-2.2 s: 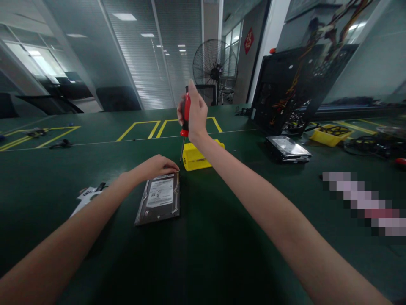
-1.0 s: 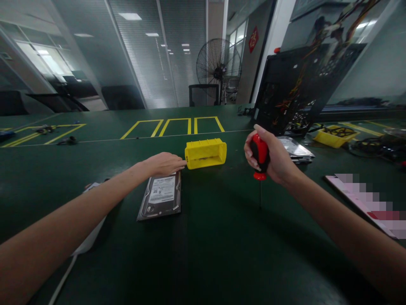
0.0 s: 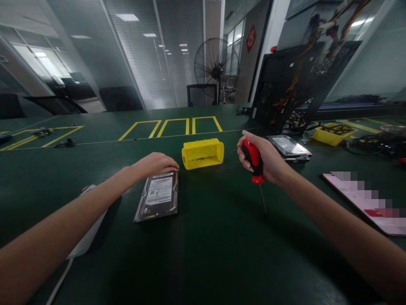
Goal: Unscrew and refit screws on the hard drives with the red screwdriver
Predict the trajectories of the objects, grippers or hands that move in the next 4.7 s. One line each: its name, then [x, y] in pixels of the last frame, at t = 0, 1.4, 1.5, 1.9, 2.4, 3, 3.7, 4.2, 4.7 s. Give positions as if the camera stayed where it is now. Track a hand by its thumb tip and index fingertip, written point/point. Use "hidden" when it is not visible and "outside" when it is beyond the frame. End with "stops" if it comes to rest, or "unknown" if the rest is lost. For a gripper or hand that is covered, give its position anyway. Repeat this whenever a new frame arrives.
red and black screwdriver: [256, 171] [244, 198] stops
right hand: [245, 134]/[238, 147] [223, 184]/[217, 180] stops

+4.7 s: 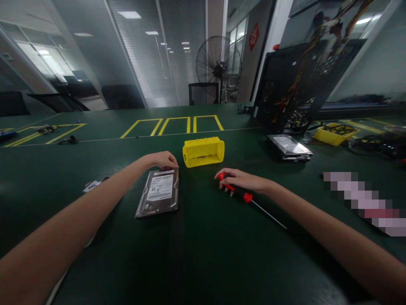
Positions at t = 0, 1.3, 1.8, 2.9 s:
left hand: [177, 166]/[178, 169] [185, 169]/[183, 164] [182, 165]/[178, 167] [201, 158]/[196, 161]

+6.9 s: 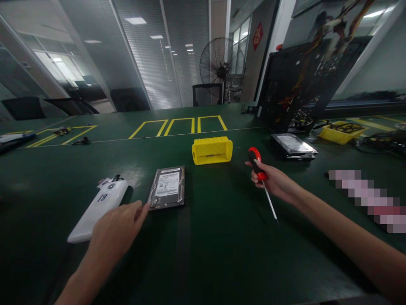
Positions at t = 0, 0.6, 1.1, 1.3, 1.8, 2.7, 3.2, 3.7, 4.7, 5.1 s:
red and black screwdriver: [261, 174] [261, 179] [260, 181] [260, 183] [259, 184] [258, 185] stops
left hand: [147, 209]/[142, 217] [146, 211]/[145, 211] [149, 206]/[148, 209] [150, 205]/[147, 211] [150, 211]/[149, 207] [149, 208]/[147, 211] [148, 216]/[147, 206] [147, 212]/[145, 208] [149, 209]/[146, 211] [151, 209]/[146, 212]
right hand: [256, 162]/[246, 165] [252, 168]/[245, 172] [251, 171]/[244, 173] [251, 172]/[244, 174] [249, 174]/[243, 174] [249, 175]/[243, 175] [249, 176]/[243, 176] [248, 177]/[242, 177] stops

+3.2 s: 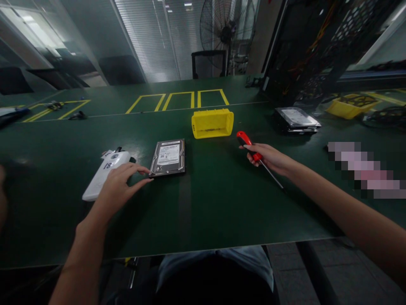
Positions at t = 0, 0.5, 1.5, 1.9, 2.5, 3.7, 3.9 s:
left hand: [150, 180]/[149, 173] [150, 177]/[148, 174] [152, 175]/[149, 177] [153, 174]/[149, 178] [153, 175]/[148, 178] [216, 135]/[209, 134] [225, 125]/[223, 126]

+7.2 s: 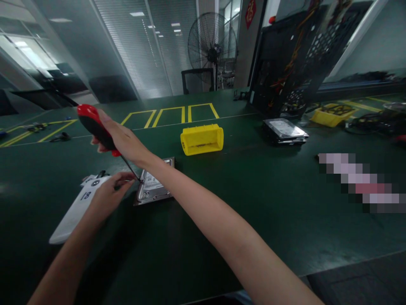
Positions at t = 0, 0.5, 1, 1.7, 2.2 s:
red and black screwdriver: [109, 144] [109, 143] [113, 142] [116, 134] [142, 118]
left hand: [134, 181]/[134, 178] [134, 182]/[135, 179] [133, 180]/[136, 178] [139, 182]/[136, 178] [147, 182]/[145, 176]
right hand: [93, 108]/[91, 131] [97, 108]/[93, 128] [90, 113]/[98, 123] [108, 101]/[103, 115] [146, 80]/[133, 95]

